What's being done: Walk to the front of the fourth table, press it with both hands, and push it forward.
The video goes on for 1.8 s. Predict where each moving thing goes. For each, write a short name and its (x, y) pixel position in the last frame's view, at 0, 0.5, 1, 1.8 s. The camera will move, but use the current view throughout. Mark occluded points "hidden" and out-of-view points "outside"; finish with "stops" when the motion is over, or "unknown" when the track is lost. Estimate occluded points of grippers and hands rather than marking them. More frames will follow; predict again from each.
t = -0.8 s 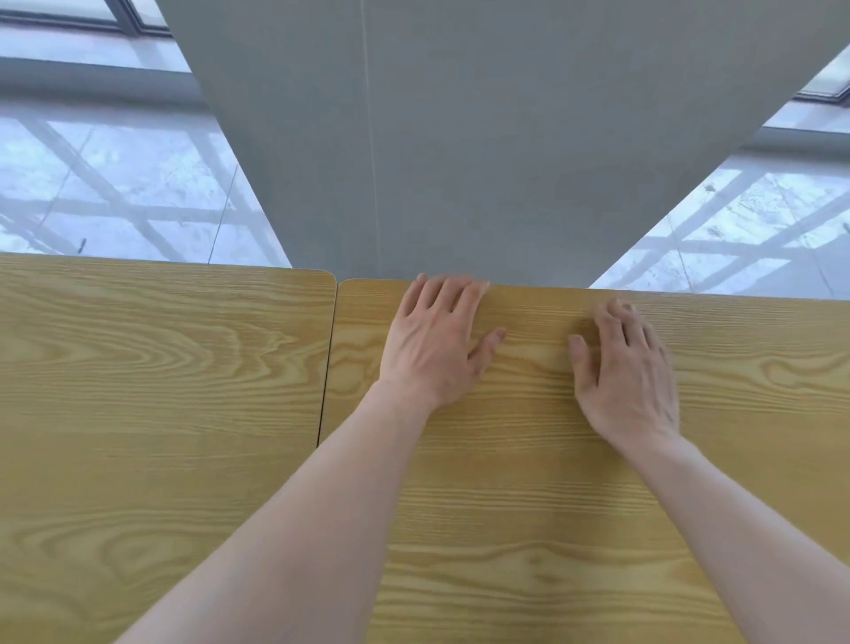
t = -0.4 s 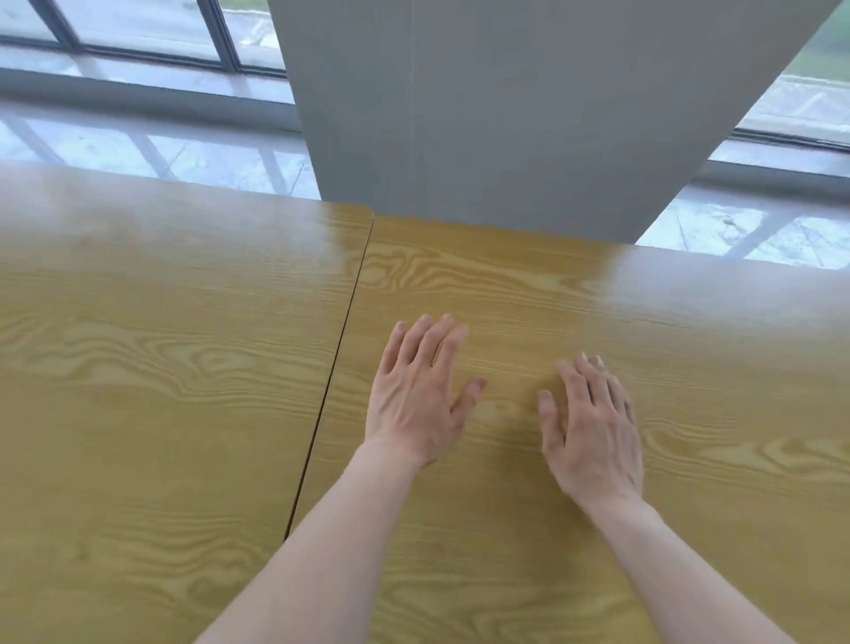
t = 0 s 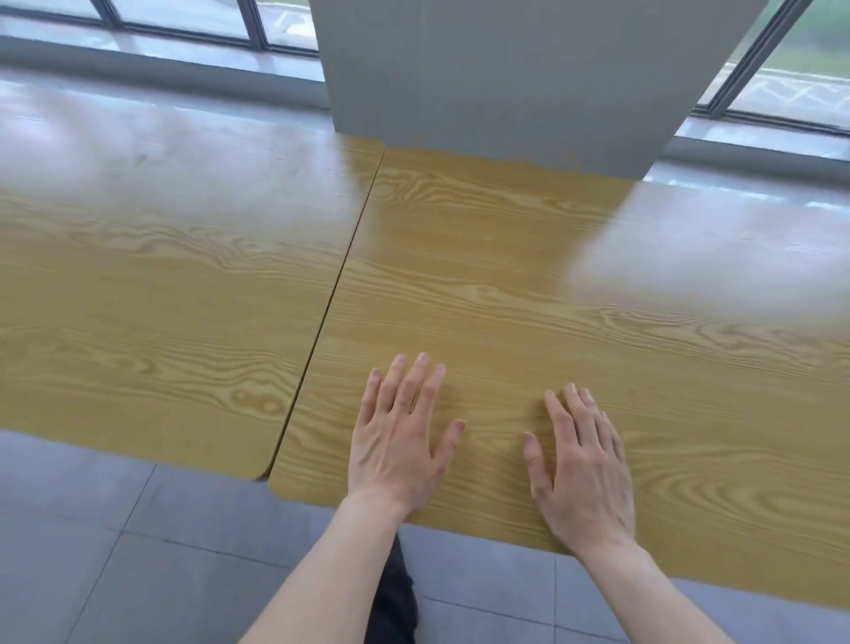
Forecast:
yellow wood-grain table: (584, 345) (567, 339) (567, 343) (585, 341)

